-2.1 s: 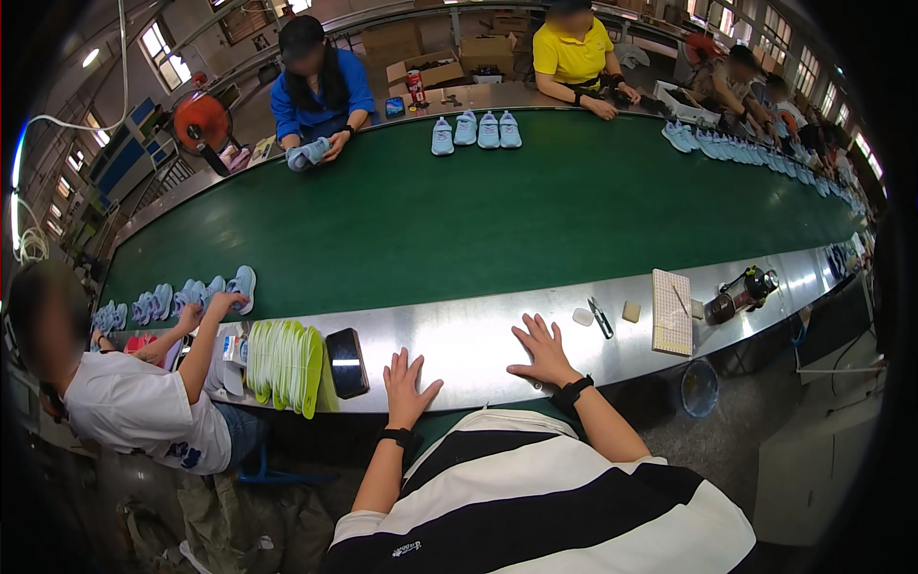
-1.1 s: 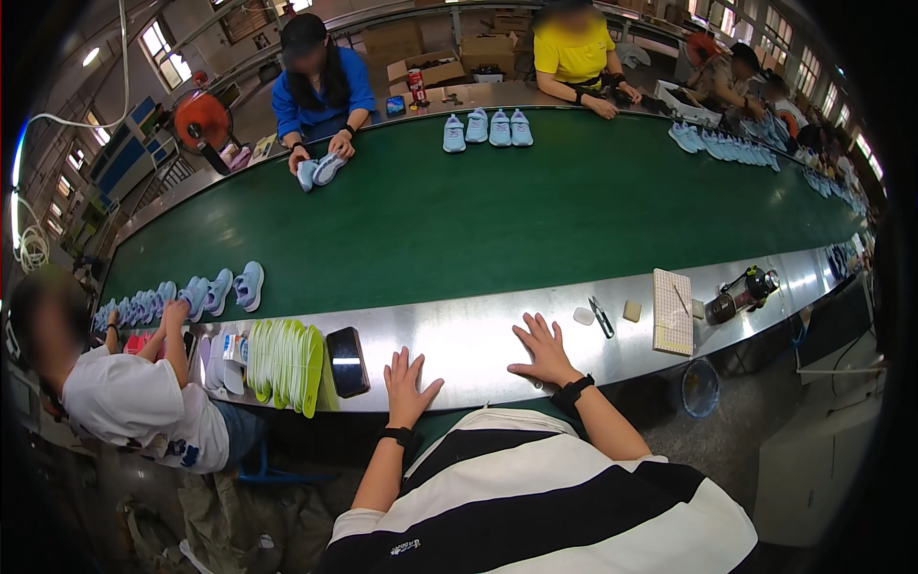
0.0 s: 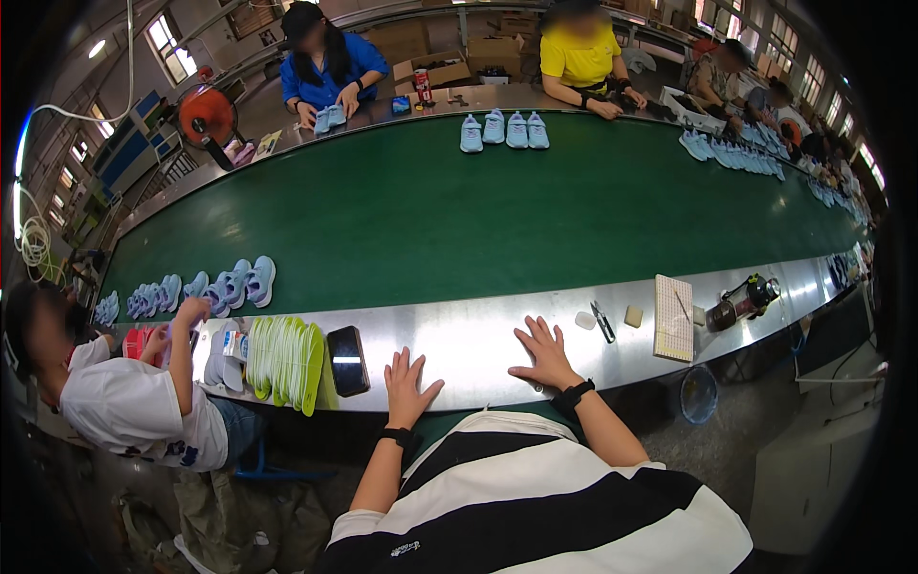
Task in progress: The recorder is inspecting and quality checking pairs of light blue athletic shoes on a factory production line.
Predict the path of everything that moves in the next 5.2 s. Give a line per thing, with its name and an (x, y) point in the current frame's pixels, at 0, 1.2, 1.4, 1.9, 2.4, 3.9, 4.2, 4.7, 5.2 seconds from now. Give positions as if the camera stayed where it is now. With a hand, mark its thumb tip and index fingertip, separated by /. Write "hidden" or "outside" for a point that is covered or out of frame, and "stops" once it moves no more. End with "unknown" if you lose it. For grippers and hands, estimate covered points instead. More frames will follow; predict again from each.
light blue athletic shoe: (261, 281) (261, 281) (261, 281) (261, 281) (261, 281) (475, 271) (496, 299) (509, 280) (511, 290)
light blue athletic shoe: (237, 284) (237, 284) (237, 284) (237, 284) (237, 284) (451, 274) (475, 333) (471, 299) (452, 303)

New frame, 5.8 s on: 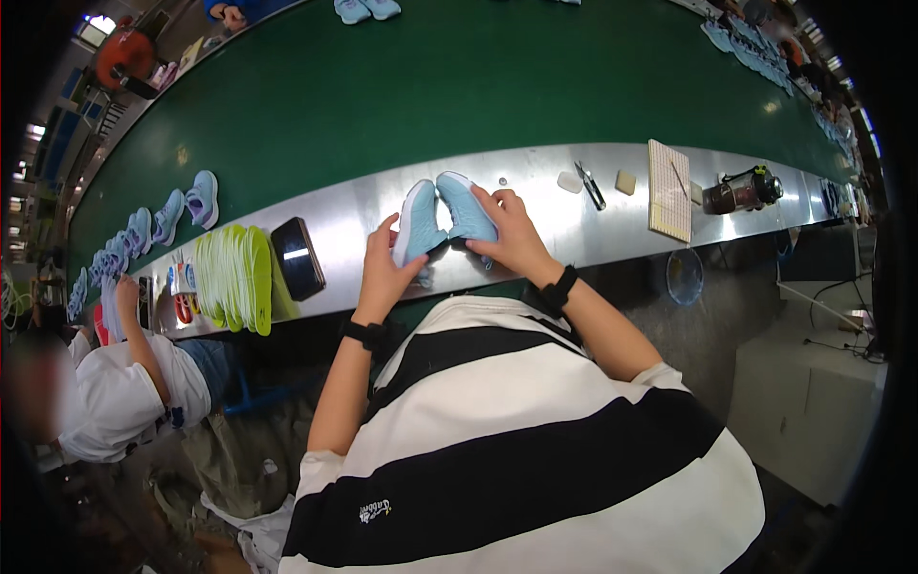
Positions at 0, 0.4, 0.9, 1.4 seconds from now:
light blue athletic shoe: (468, 211) (473, 215) (447, 182) (467, 213)
light blue athletic shoe: (419, 225) (411, 229) (396, 195) (425, 224)
left hand: (419, 253)/(396, 217) (395, 230)/(400, 223) (366, 207)/(395, 198) (403, 245)/(408, 228)
right hand: (472, 244)/(477, 188) (489, 201)/(481, 191) (480, 172)/(447, 175) (461, 251)/(444, 249)

